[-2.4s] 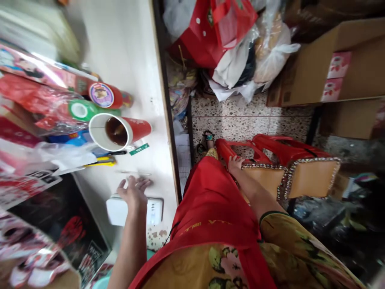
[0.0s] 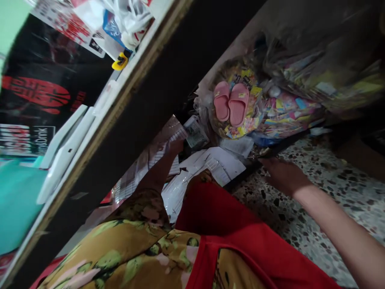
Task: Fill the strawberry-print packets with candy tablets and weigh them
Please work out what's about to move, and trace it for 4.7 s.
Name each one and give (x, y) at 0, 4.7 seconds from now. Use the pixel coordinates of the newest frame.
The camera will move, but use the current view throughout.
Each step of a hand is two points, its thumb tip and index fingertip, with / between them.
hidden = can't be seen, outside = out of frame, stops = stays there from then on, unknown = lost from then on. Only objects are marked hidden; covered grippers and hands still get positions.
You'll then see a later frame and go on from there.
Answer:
plastic-wrapped pack of lined sheets: (150, 159) (166, 161)
left hand: (189, 143)/(186, 140) (233, 135)/(231, 133)
right hand: (266, 174)/(261, 162) (257, 156)/(261, 150)

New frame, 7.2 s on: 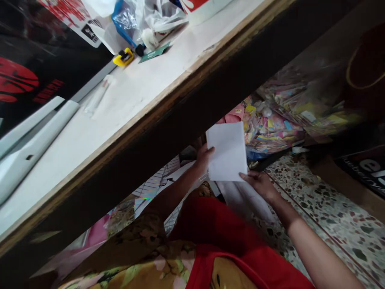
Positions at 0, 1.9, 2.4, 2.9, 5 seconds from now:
white paper sheets: (227, 152) (229, 158) (244, 175) (239, 170) (241, 189)
right hand: (241, 176)/(238, 177) (237, 169)/(232, 166) (246, 179)/(242, 181) (241, 174)/(237, 178) (191, 134)/(192, 133)

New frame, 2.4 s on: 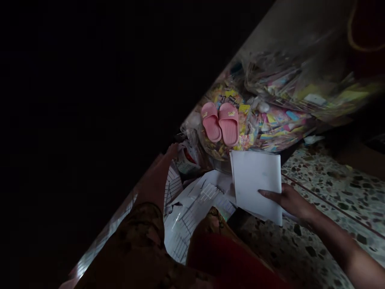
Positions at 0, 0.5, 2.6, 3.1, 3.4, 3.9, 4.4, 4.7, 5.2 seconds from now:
white paper sheets: (257, 185) (250, 180) (259, 203) (259, 203) (259, 203) (253, 208) (298, 217) hidden hidden
left hand: (187, 150)/(185, 146) (196, 145)/(195, 140) (170, 172)/(180, 161) (174, 167)/(183, 156) (188, 158)/(192, 150) (222, 187)/(223, 181) (269, 198)/(262, 195) outside/(369, 244) unknown
right hand: (261, 192)/(257, 195) (253, 187)/(250, 191) (187, 151)/(188, 149) unknown

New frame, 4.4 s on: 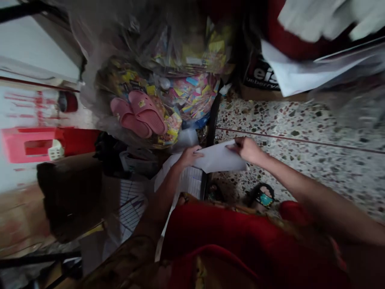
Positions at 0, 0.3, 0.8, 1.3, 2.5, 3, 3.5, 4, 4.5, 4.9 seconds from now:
white paper sheets: (219, 158) (262, 207) hidden hidden hidden hidden hidden hidden hidden outside
left hand: (205, 155)/(203, 154) (226, 172)/(226, 163) unknown
right hand: (228, 146)/(234, 151) (308, 186)/(299, 188) unknown

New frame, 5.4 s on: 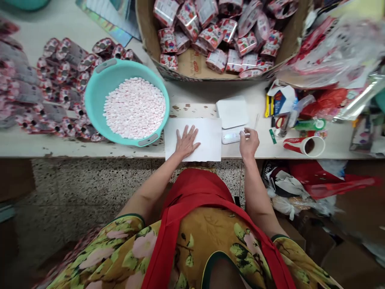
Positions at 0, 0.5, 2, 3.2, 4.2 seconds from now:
white paper sheets: (194, 140) (196, 140) (192, 141) (201, 139) (205, 136)
white digital scale: (233, 119) (234, 119) (234, 119) (249, 121) (255, 120)
slim clear pen: (256, 122) (257, 122) (265, 132) (232, 116) (211, 119)
left hand: (199, 143)/(197, 129) (202, 143)/(198, 130) (163, 148)/(165, 152) (202, 146)/(202, 146) (195, 135)/(196, 134)
right hand: (242, 132)/(243, 129) (257, 129)/(259, 128) (255, 130)/(252, 131) (233, 107)/(229, 106) (202, 114)/(203, 117)

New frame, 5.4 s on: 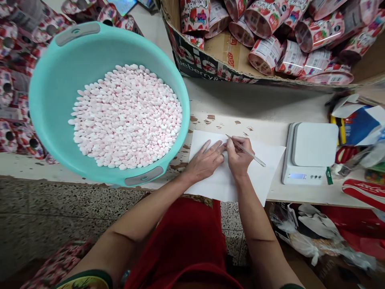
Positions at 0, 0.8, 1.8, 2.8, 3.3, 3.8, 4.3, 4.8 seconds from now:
slim clear pen: (247, 152) (245, 155) (244, 154) (248, 155) (247, 155) (248, 155) (255, 156) (253, 156)

